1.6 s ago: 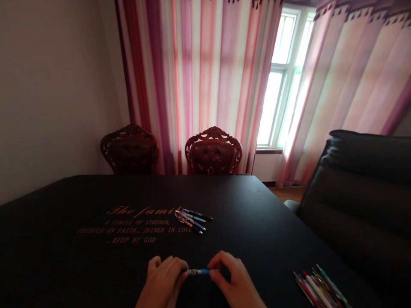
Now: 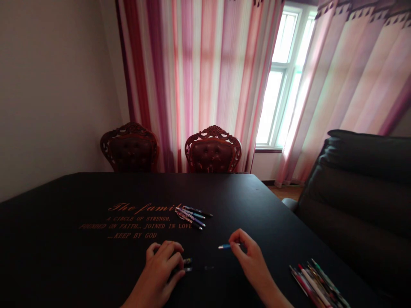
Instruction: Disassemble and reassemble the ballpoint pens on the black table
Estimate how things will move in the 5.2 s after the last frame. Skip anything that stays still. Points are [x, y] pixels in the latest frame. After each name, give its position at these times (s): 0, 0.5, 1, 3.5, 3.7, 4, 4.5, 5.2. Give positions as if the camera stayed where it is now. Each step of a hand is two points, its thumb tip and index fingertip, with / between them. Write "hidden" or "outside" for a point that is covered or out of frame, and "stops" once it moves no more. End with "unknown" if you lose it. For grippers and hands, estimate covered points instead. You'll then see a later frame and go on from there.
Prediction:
blue rubber pen grip: [227, 246] [206, 267] [200, 276] hidden [203, 278] [204, 277] [202, 284] [200, 287]
white lower pen barrel: [229, 246] [206, 267] [201, 276] hidden [204, 278] [204, 277] [202, 284] [203, 287]
left hand: [179, 271]/[184, 270] [191, 277]/[195, 268] [194, 278]/[190, 282] unknown
right hand: [230, 243]/[228, 248] [213, 269]/[210, 264] [208, 278]/[206, 272] unknown

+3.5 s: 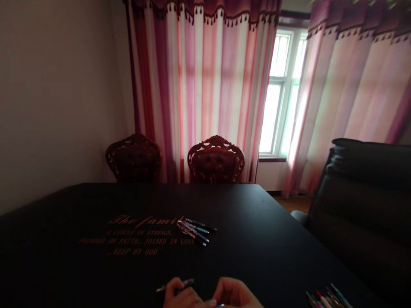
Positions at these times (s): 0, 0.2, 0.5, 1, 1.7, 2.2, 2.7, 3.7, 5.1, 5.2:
blue rubber pen grip: hidden [208, 305] [209, 304] outside outside [205, 307] outside [193, 298] [178, 274] [177, 274]
white lower pen barrel: hidden [209, 305] [209, 304] outside outside [209, 307] [209, 304] [211, 298] [222, 274] [223, 272]

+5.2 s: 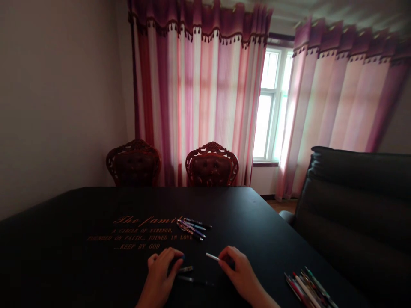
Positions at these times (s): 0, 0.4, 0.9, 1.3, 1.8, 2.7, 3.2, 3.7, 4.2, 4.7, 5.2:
blue rubber pen grip: [179, 260] [191, 263] [192, 271] [192, 276] [193, 277] [199, 272] [200, 275] [204, 278] [205, 283] [209, 274] [223, 253]
white lower pen barrel: [216, 258] [206, 265] [206, 270] [208, 270] [207, 276] [209, 270] [207, 276] [206, 278] [203, 284] [208, 275] [223, 253]
left hand: [183, 262]/[184, 260] [193, 271]/[194, 267] [194, 276]/[196, 271] [195, 280]/[196, 273] [197, 278]/[197, 279] [197, 273]/[192, 279] [198, 276]/[194, 279] [202, 283]/[197, 287] [202, 288]/[197, 290] [200, 290]/[200, 275] [186, 275]/[191, 278]
right hand: [220, 260]/[220, 262] [212, 268]/[211, 272] [214, 274]/[213, 276] [218, 268]/[214, 267] [211, 276]/[214, 279] [215, 268]/[216, 273] [212, 274]/[213, 278] [212, 276]/[214, 279] [209, 280]/[211, 282] [214, 271]/[215, 273] [227, 252]/[226, 254]

